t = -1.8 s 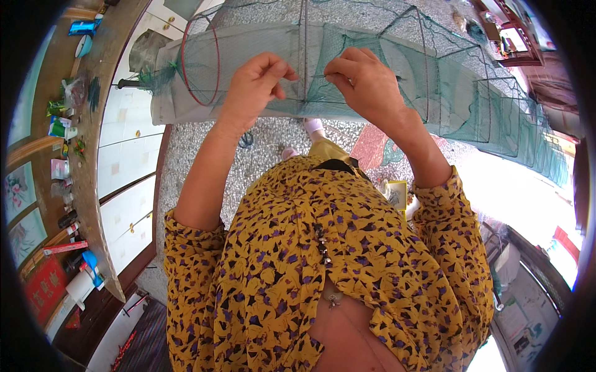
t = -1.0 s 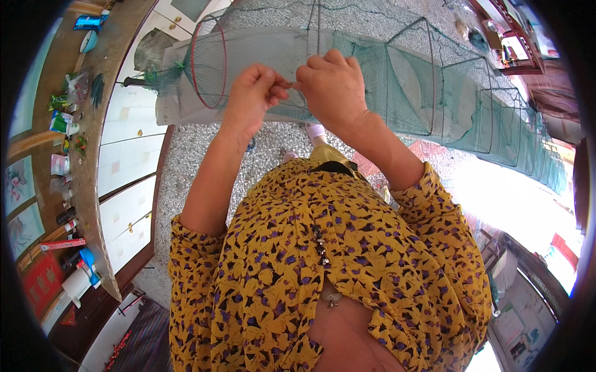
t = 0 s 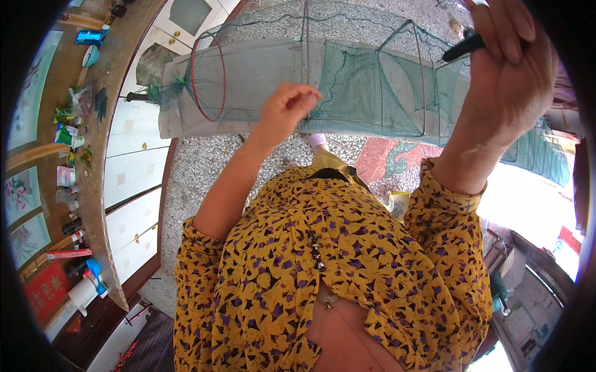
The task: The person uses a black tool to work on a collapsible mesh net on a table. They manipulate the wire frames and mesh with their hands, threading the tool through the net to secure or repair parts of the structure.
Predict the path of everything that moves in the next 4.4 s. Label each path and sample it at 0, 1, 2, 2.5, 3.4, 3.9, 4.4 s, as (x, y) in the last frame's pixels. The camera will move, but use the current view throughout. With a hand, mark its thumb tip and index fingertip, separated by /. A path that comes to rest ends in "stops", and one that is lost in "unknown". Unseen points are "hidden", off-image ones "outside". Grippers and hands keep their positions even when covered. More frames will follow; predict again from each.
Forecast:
black netting needle: (463, 48) (360, 72) (323, 74) (342, 69) (413, 53) (430, 73) hidden
green collapsible mesh net: (382, 88) (387, 85) (384, 85) (384, 84) (390, 79) stops
left hand: (313, 98)/(316, 95) (289, 62)/(292, 70) (279, 64)/(281, 71) (281, 73)/(283, 76) (264, 71)/(271, 64) outside unknown

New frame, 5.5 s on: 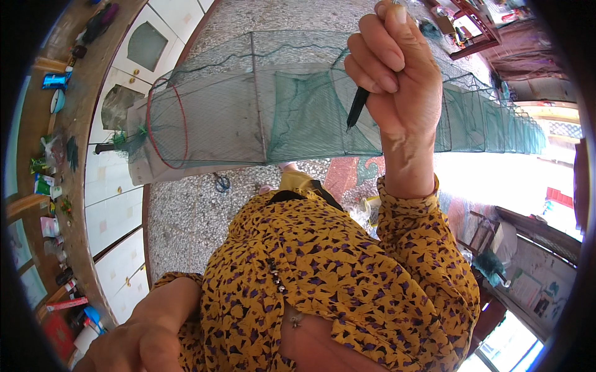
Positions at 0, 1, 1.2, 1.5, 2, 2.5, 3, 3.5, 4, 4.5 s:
black netting needle: (359, 105) (337, 56) (347, 68) (332, 105) (298, 188) (138, 344) (60, 317) (106, 329) (193, 329) (305, 300)
right hand: (406, 9)/(393, 29) outside (328, 61)/(328, 59) (343, 20)/(343, 21) (239, 223)/(222, 216) (299, 183)/(290, 169) (364, 143)/(361, 132) (275, 265)/(264, 256) (239, 339)/(230, 336) (208, 337)/(199, 332)

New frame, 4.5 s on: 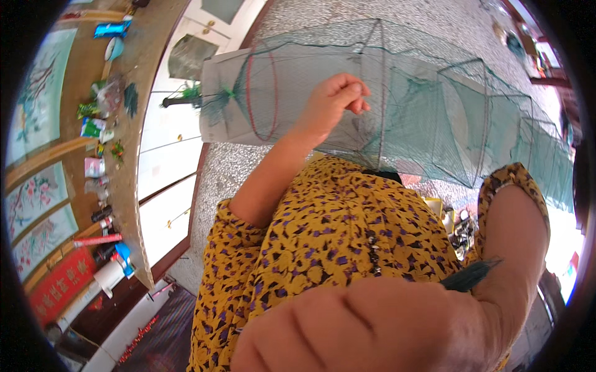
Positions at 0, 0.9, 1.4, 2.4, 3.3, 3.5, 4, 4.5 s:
black netting needle: (466, 277) (441, 97) (395, 91) (386, 87) (405, 25) (408, 11) hidden (482, 250)
green collapsible mesh net: (438, 116) (438, 116) (452, 119) (451, 112) (446, 111) (442, 116) (448, 117) (448, 117)
left hand: (363, 88)/(370, 96) (355, 66)/(359, 75) (345, 68)/(351, 75) (348, 49)/(355, 56) (357, 73)/(360, 66) (365, 79)/(363, 68) (372, 78)/(378, 82) (346, 54)/(353, 61)
right hand: (333, 310)/(326, 303) (399, 89)/(398, 87) (377, 85)/(380, 77) (371, 84)/(374, 80) (305, 43)/(310, 47) outside unknown

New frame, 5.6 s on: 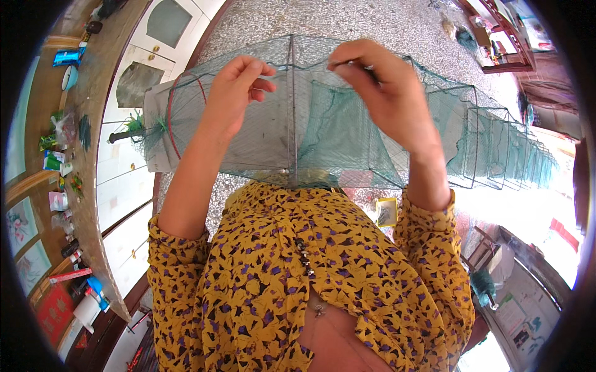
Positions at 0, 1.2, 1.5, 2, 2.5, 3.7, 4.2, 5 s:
black netting needle: (368, 69) hidden hidden (469, 25) hidden (320, 63) (340, 42) outside
green collapsible mesh net: (368, 126) (379, 118) (372, 120) (377, 123) (377, 123) (372, 129) (377, 127) (368, 127)
left hand: (258, 63)/(264, 69) (258, 79)/(264, 82) (267, 79)/(273, 79) (298, 84)/(298, 74) (298, 74)/(302, 77) (265, 53)/(270, 60) (253, 67)/(263, 67) (291, 62)/(295, 61)
right hand: (342, 70)/(339, 64) (290, 79)/(289, 77) (225, 104)/(231, 97) unknown

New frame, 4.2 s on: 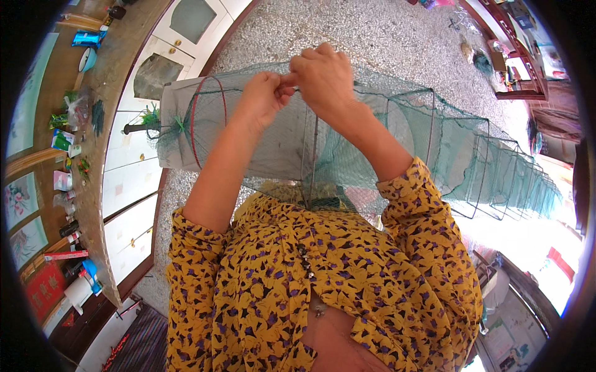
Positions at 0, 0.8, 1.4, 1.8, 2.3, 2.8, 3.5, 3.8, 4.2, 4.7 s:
black netting needle: (351, 76) (462, 50) (384, 31) (334, 49) (298, 63) hidden hidden hidden hidden (310, 73)
green collapsible mesh net: (386, 144) (378, 143) (378, 143) (376, 148) (380, 150) (378, 147) (378, 147) (377, 151) (363, 141) (341, 152)
left hand: (276, 75)/(285, 75) (313, 75)/(317, 75) (290, 41)/(293, 48) (287, 56)/(290, 62) (275, 61)/(280, 65) (311, 68)/(310, 64) (287, 35)/(290, 42) (284, 43)/(287, 48) (278, 62)/(280, 67) (289, 64)/(292, 67)

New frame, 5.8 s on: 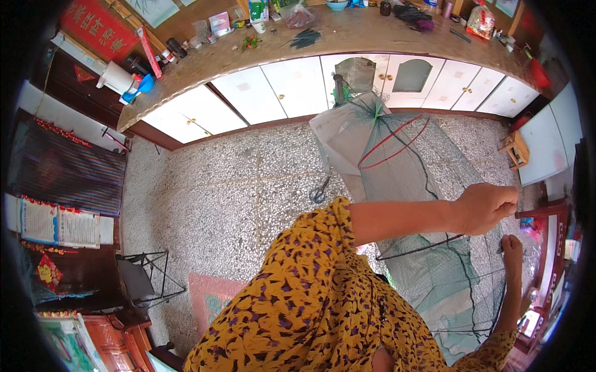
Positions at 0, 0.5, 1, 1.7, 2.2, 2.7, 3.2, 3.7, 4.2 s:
left hand: (513, 210)/(507, 208) (425, 266)/(426, 261) (421, 244)/(423, 238) (441, 118)/(443, 122) (432, 119)/(434, 123) (507, 159)/(502, 160) (558, 232)/(561, 228) (563, 222)/(567, 214) (546, 234)/(550, 225)
right hand: (505, 236)/(503, 248) (507, 263)/(499, 273) (495, 257)/(496, 252) (323, 244)/(338, 224) (290, 232)/(300, 223) (356, 282)/(327, 279) (358, 282)/(328, 287) (356, 273)/(334, 276) (338, 277)/(318, 277)

